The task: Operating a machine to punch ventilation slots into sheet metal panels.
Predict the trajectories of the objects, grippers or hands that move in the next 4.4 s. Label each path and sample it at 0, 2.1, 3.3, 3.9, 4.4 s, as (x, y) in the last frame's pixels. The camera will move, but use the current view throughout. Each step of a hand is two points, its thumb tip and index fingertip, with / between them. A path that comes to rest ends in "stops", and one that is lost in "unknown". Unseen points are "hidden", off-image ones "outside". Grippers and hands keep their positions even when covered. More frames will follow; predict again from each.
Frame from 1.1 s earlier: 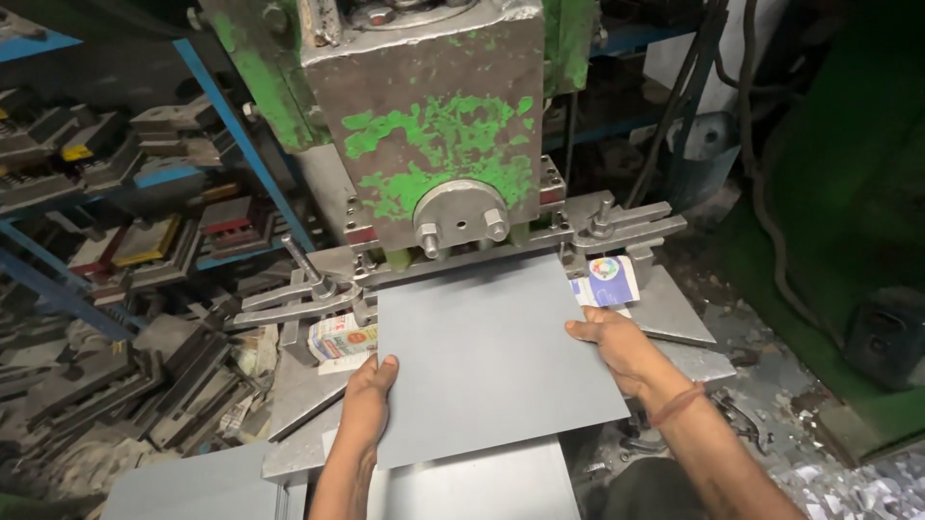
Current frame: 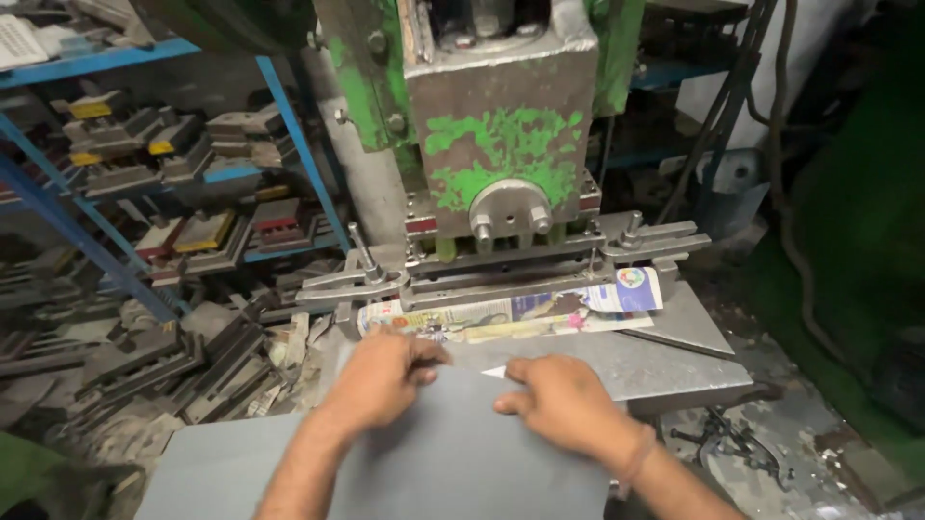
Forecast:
grey sheet metal panel: (470, 448) (505, 485) (505, 485) (505, 485) hidden
grey sheet metal panel: (217, 469) outside (516, 358) (519, 363) (466, 443)
left hand: (417, 371)/(444, 362) outside (438, 332)/(447, 330) (430, 370)/(437, 356) (427, 357)/(445, 337)
right hand: (506, 410)/(514, 392) (555, 460)/(543, 452) (601, 321)/(591, 316) (607, 365)/(606, 374) (534, 407)/(541, 409)

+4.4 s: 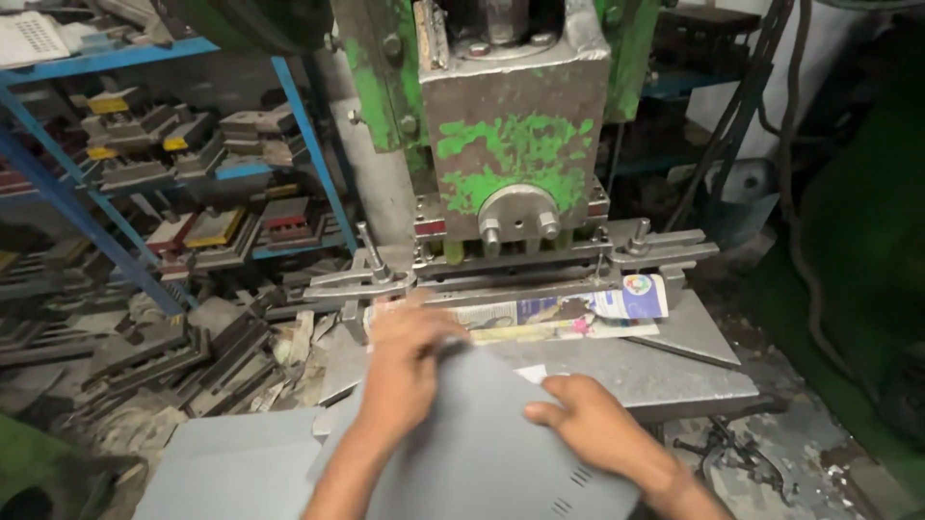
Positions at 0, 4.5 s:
grey sheet metal panel: (470, 448) (532, 433)
grey sheet metal panel: (224, 469) (439, 487)
left hand: (434, 360)/(453, 340) outside
right hand: (539, 413)/(546, 416) (547, 497)/outside

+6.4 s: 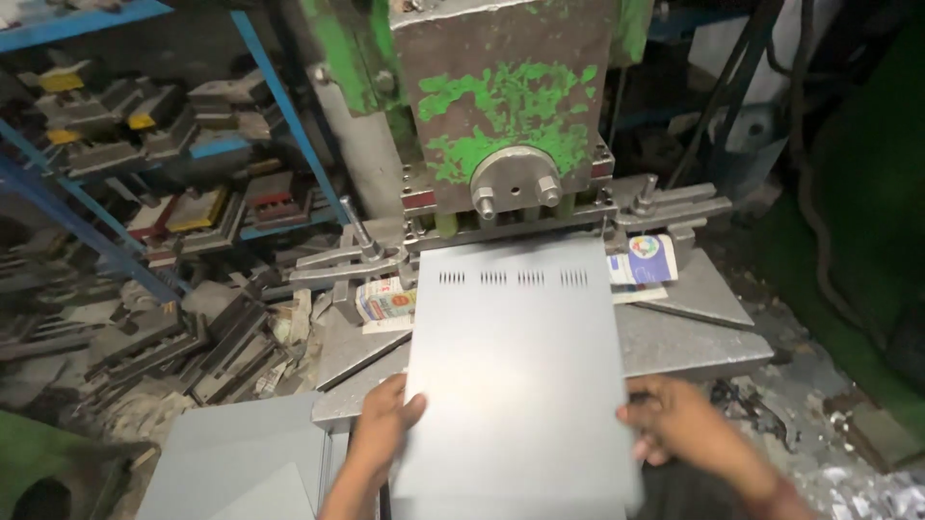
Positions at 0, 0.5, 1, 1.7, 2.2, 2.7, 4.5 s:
grey sheet metal panel: (516, 376) (505, 422) (532, 327) (528, 324) (524, 365) (526, 436) (526, 436)
grey sheet metal panel: (263, 498) (263, 498) (263, 498) (263, 498) (263, 498) (306, 468) (495, 414)
left hand: (418, 397)/(412, 372) (393, 351)/(394, 315) (440, 355)/(447, 347) (426, 341)/(428, 331) unknown
right hand: (625, 406)/(631, 383) (584, 393)/(580, 390) (625, 312)/(609, 311) (610, 291)/(606, 280) (631, 374)/(615, 369) (580, 429)/(557, 430) (584, 461)/(606, 408)

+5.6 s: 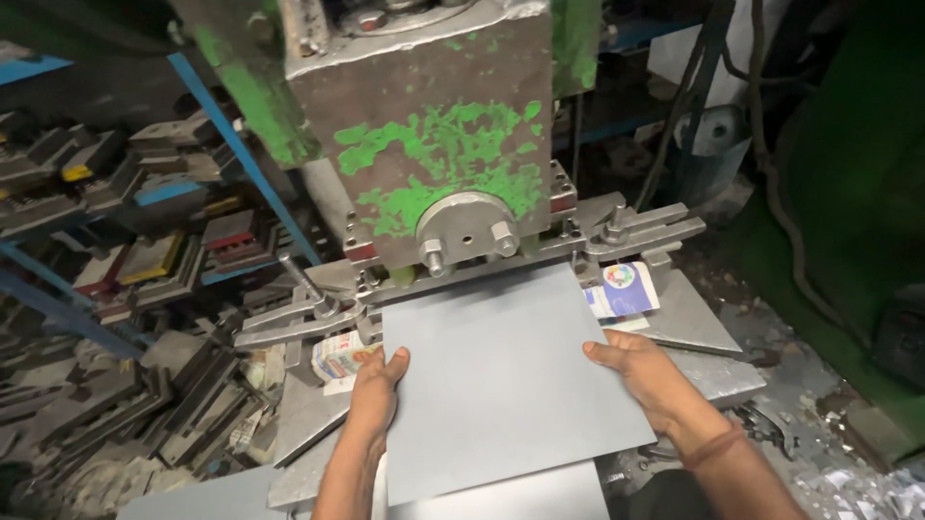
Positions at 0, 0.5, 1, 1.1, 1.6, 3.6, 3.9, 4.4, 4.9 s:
grey sheet metal panel: (506, 378) (506, 375) outside outside (511, 413) (506, 506) stops
grey sheet metal panel: (195, 501) (195, 501) (195, 501) (195, 501) (195, 501) hidden (493, 418) (504, 377) (507, 367)
left hand: (402, 354)/(410, 343) (405, 354)/(404, 346) (366, 482)/(379, 464) (390, 475)/(409, 455) (399, 476)/(416, 467) unknown
right hand: (592, 351)/(579, 347) (598, 351)/(587, 350) (565, 477)/(573, 399) (507, 503)/(501, 415) (616, 382)/(599, 386) (542, 517)/(523, 514) (597, 434)/(577, 427) (600, 352)/(598, 337) (595, 343)/(594, 329)

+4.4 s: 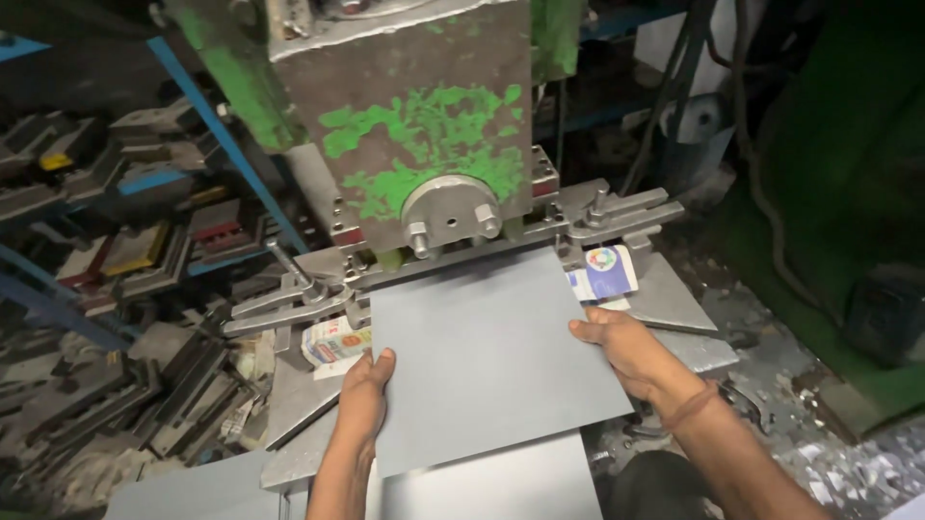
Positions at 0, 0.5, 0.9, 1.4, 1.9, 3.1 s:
grey sheet metal panel: (488, 358) (491, 348) (488, 344) (445, 479) (491, 373) (509, 350)
left hand: (387, 356)/(398, 350) (387, 347)/(397, 340) (386, 358)/(390, 344) (360, 442)/(378, 417) (394, 454)/(386, 436) (222, 480)/(226, 450)
right hand: (578, 329)/(577, 316) (573, 320)/(574, 308) (575, 328)/(578, 320) (478, 467)/(470, 388) (586, 358)/(576, 371) (576, 324)/(569, 322)

